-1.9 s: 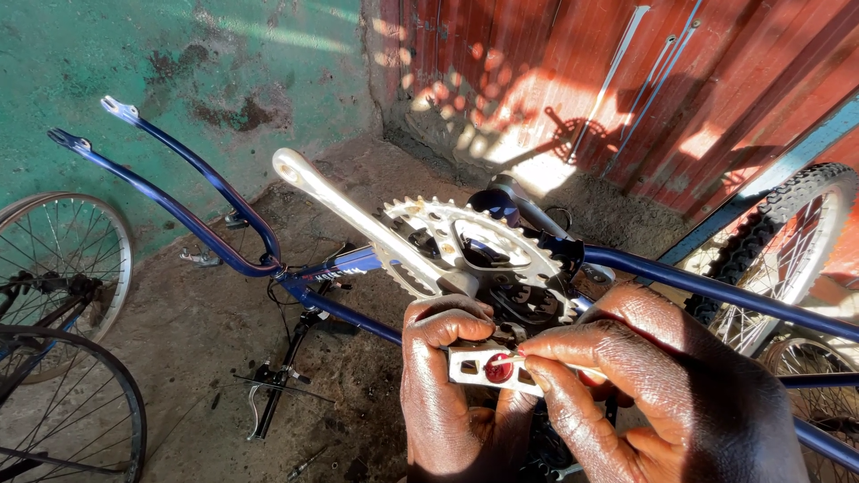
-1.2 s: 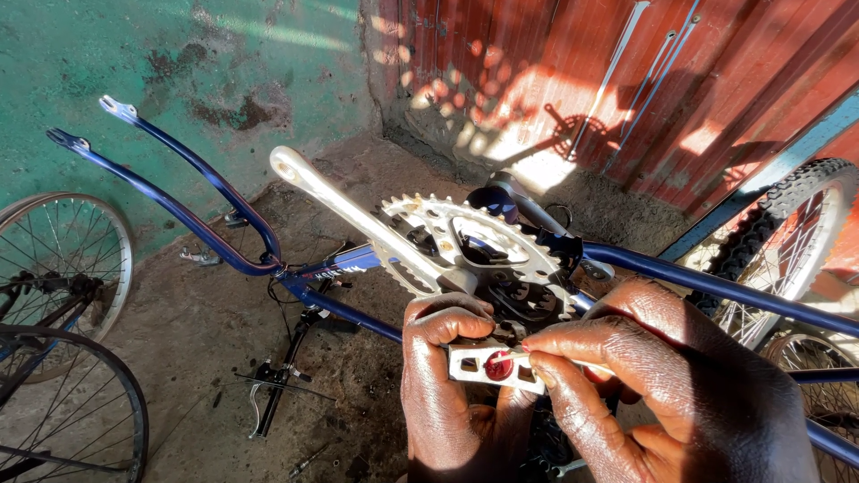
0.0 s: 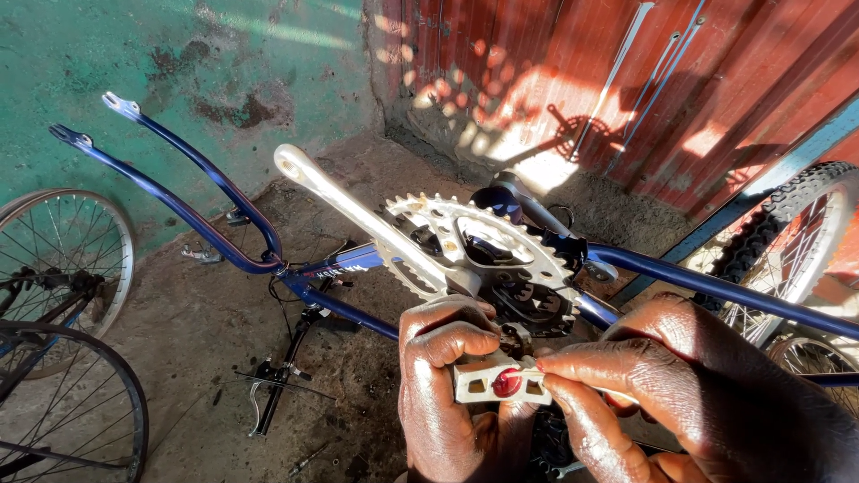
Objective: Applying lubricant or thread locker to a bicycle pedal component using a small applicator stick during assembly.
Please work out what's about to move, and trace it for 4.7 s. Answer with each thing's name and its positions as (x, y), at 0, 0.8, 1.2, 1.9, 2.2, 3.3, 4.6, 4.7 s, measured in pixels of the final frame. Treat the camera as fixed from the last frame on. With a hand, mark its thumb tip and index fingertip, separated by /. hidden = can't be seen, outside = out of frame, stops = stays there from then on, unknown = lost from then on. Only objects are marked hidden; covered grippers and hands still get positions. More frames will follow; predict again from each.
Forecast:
silver bicycle pedal: (505, 382) (508, 384) (508, 384) (499, 370) (496, 367) stops
thin wooden applicator stick: (564, 378) (562, 381) (561, 381) (545, 372) (539, 367) (529, 371) (536, 380) (534, 377)
left hand: (545, 374)/(487, 346) (546, 372)/(491, 346) (546, 374)/(492, 346) (539, 364)/(482, 335) (535, 361)/(478, 333) (526, 362)/(478, 327) (534, 362)/(474, 329) (534, 364)/(474, 330)
right hand: (567, 405)/(561, 366) (561, 398)/(555, 371) (563, 393)/(556, 369) (561, 386)/(547, 361) (553, 380)/(531, 360) (522, 376)/(514, 363) (536, 387)/(526, 372) (527, 380)/(520, 367)

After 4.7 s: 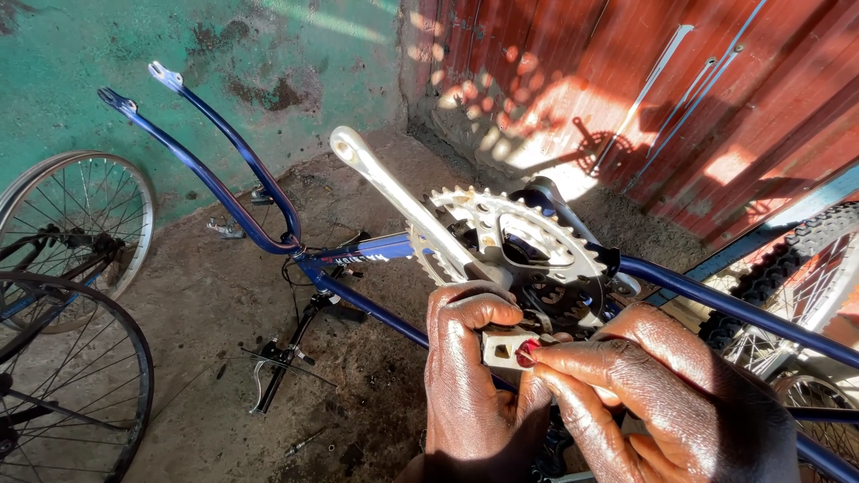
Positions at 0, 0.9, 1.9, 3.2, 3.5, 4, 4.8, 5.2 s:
silver bicycle pedal: (525, 352) (526, 353) (523, 357) (523, 356) (524, 356) (522, 356) (479, 334) (506, 386)
thin wooden applicator stick: (564, 370) (561, 376) (570, 365) (576, 362) (575, 365) (588, 365) (609, 376) (589, 416)
left hand: (566, 357)/(508, 319) (565, 352)/(506, 320) (565, 353)/(509, 319) (566, 353)/(507, 321) (567, 353)/(508, 320) (564, 350)/(502, 314) (513, 364)/(484, 334) (515, 390)/(481, 377)
right hand: (557, 372)/(551, 359) (568, 379)/(559, 370) (577, 370)/(566, 355) (579, 371)/(576, 354) (574, 374)/(569, 355) (583, 381)/(590, 360) (617, 391)/(621, 370) (604, 419)/(668, 399)

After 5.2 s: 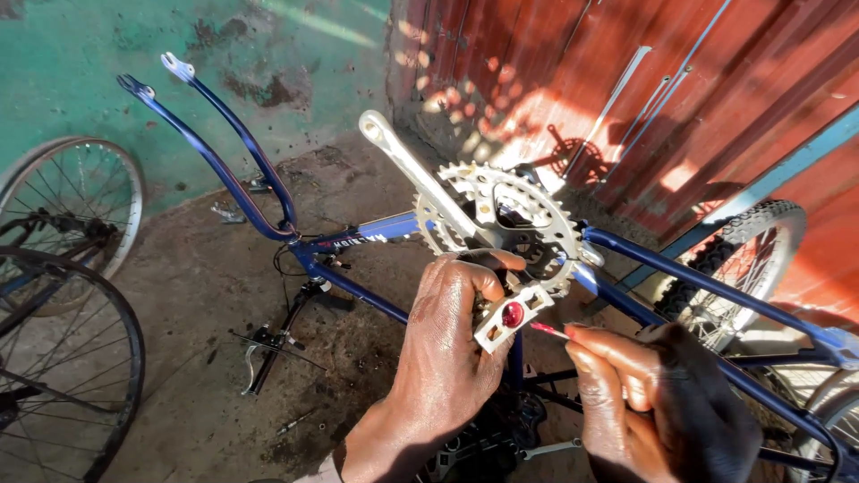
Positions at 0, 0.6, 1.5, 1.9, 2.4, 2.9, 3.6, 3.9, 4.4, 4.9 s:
silver bicycle pedal: (513, 315) (529, 328) (524, 331) (522, 330) (525, 337) (526, 337) (525, 337) (525, 340) (526, 342) (519, 346)
thin wooden applicator stick: (574, 341) (556, 337) (551, 348) (572, 341) (561, 346) (557, 354) (544, 378) (558, 394) (602, 341) (601, 385)
left hand: (519, 322)/(495, 306) (533, 335)/(508, 317) (527, 340)/(503, 318) (539, 329)/(502, 320) (534, 332)/(504, 327) (533, 332)/(506, 326) (530, 335)/(503, 321) stops
right hand: (586, 345)/(633, 320) (561, 344)/(559, 329) (552, 355)/(550, 342) (582, 349)/(593, 349) (561, 352)/(564, 339) (554, 355)/(559, 346) (549, 405)/(561, 393) (580, 434)/(575, 398) (624, 350)/(602, 349) (594, 409)/(604, 375)

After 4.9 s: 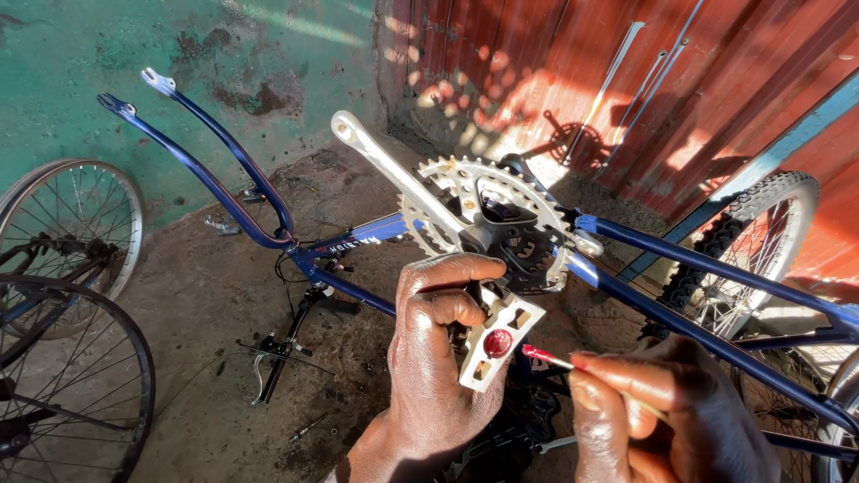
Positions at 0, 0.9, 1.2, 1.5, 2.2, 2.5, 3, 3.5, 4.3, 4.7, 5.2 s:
thin wooden applicator stick: (592, 374) (552, 405) (539, 415) (570, 399) (544, 397) (563, 411) (623, 350) (616, 340) (557, 367) stops
left hand: (515, 325)/(475, 320) (529, 334)/(481, 339) (517, 330)/(470, 336) (510, 328)/(469, 323) (516, 330)/(473, 322) (511, 338)/(459, 320) (542, 363)/(515, 264) (536, 385)/(503, 283) (551, 369)/(501, 293) stops
right hand: (586, 400)/(594, 365) (529, 391)/(534, 386) (521, 414)/(516, 386) (563, 416)/(557, 386) (565, 445)/(561, 401) (568, 447)/(558, 399) (628, 362)/(621, 355) (616, 347)/(610, 340) (558, 374)/(555, 356) (563, 381)/(554, 365) (562, 372)/(557, 361)

